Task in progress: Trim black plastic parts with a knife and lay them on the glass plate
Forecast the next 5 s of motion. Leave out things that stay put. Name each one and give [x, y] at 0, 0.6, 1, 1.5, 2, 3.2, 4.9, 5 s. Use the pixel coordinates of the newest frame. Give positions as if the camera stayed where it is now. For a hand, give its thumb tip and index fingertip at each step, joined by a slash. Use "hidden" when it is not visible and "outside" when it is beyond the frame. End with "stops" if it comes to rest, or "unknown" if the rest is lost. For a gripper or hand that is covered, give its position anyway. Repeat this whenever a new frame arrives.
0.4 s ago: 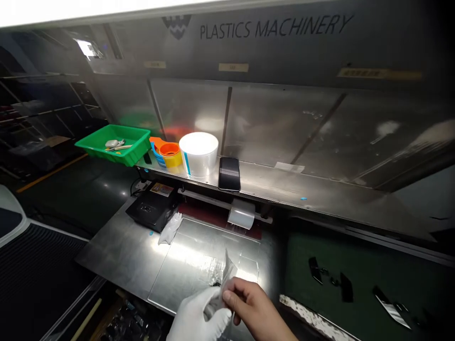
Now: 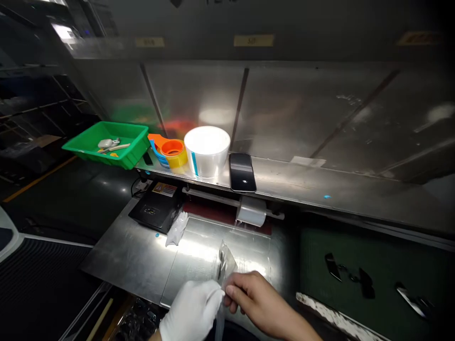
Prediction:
clear outer plastic bag: [224, 275] [250, 323] [261, 339] [246, 295] [266, 308] outside outside outside
clear bag of black plastic parts: hidden hidden [259, 330] [230, 289] [237, 275] [229, 318] outside outside
left hand: [220, 288]/[221, 309] [243, 306]/[232, 332] [245, 302]/[237, 330] outside [265, 332]/[265, 324] [222, 298]/[230, 279] [214, 305]/[226, 298] [215, 304]/[228, 302]
right hand: [225, 285]/[224, 303] [260, 311]/[263, 321] [285, 317]/[273, 311] outside/[238, 303] outside/[252, 304] [253, 339]/[248, 290] [243, 338]/[240, 321] [242, 339]/[240, 320]

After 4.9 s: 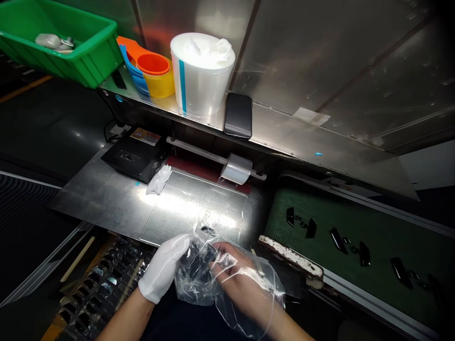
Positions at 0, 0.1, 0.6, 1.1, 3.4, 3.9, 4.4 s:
clear outer plastic bag: [227, 282] [227, 282] [231, 282] [234, 279] [154, 232] [158, 221] [166, 201]
clear bag of black plastic parts: [198, 265] [198, 265] [202, 271] [205, 270] [245, 253] [243, 240] [245, 252]
left hand: [191, 238]/[204, 234] [192, 238]/[204, 237] [191, 230]/[198, 236] [194, 227]/[199, 236] [131, 210]/[135, 217] unknown
right hand: [214, 262]/[213, 251] [213, 262]/[213, 251] [216, 266]/[214, 251] [224, 264]/[223, 246] [257, 243]/[249, 231] [265, 235]/[258, 216] [269, 240]/[257, 216]

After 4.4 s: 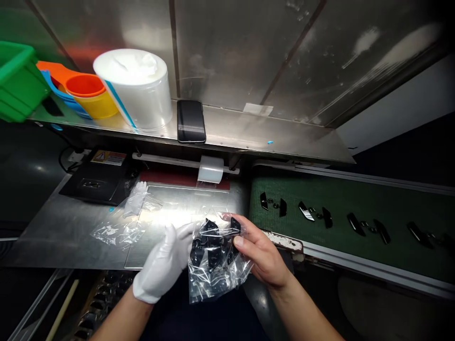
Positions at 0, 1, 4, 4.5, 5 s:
clear bag of black plastic parts: [215, 254] [215, 249] hidden hidden [201, 236]
left hand: [176, 220]/[206, 220] [172, 224]/[218, 218] unknown
right hand: [234, 236]/[224, 215] [235, 234]/[231, 206] [128, 325]/[127, 292] [280, 195]/[280, 196] [266, 199]/[268, 195]

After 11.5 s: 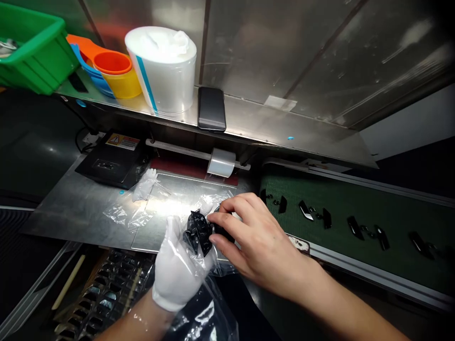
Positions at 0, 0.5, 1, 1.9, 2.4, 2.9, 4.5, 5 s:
clear bag of black plastic parts: [208, 235] [204, 225] [204, 222] [199, 220] [205, 225] [209, 230] [191, 240] [189, 244]
right hand: [218, 234]/[210, 219] [206, 261]/[201, 236] [177, 324]/[171, 269] [223, 284]/[220, 259] [228, 231]/[231, 208] [239, 218]/[246, 231] [257, 241]/[250, 240] [253, 244]/[247, 243]

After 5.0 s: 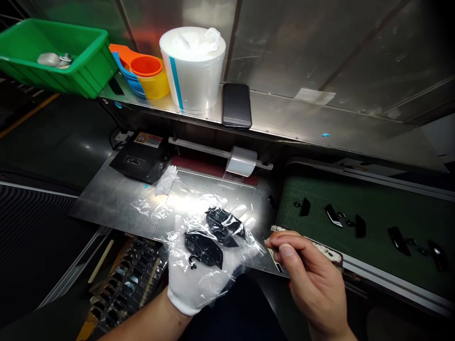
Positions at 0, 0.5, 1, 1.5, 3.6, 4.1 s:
clear bag of black plastic parts: [214, 240] [208, 243] [209, 247] [218, 247] [247, 233] [242, 205]
slim cream-colored knife: [274, 259] [274, 259] [274, 259] [274, 259] hidden [183, 196]
left hand: [187, 212]/[225, 204] [173, 215]/[221, 208] [172, 219]/[218, 215] [180, 215]/[228, 217] [185, 181]/[184, 173] [179, 201]/[174, 193]
right hand: [281, 247]/[273, 246] [275, 247]/[267, 247] [272, 244]/[263, 245] [281, 238]/[265, 227] [252, 221]/[246, 221] [244, 197]/[240, 192]

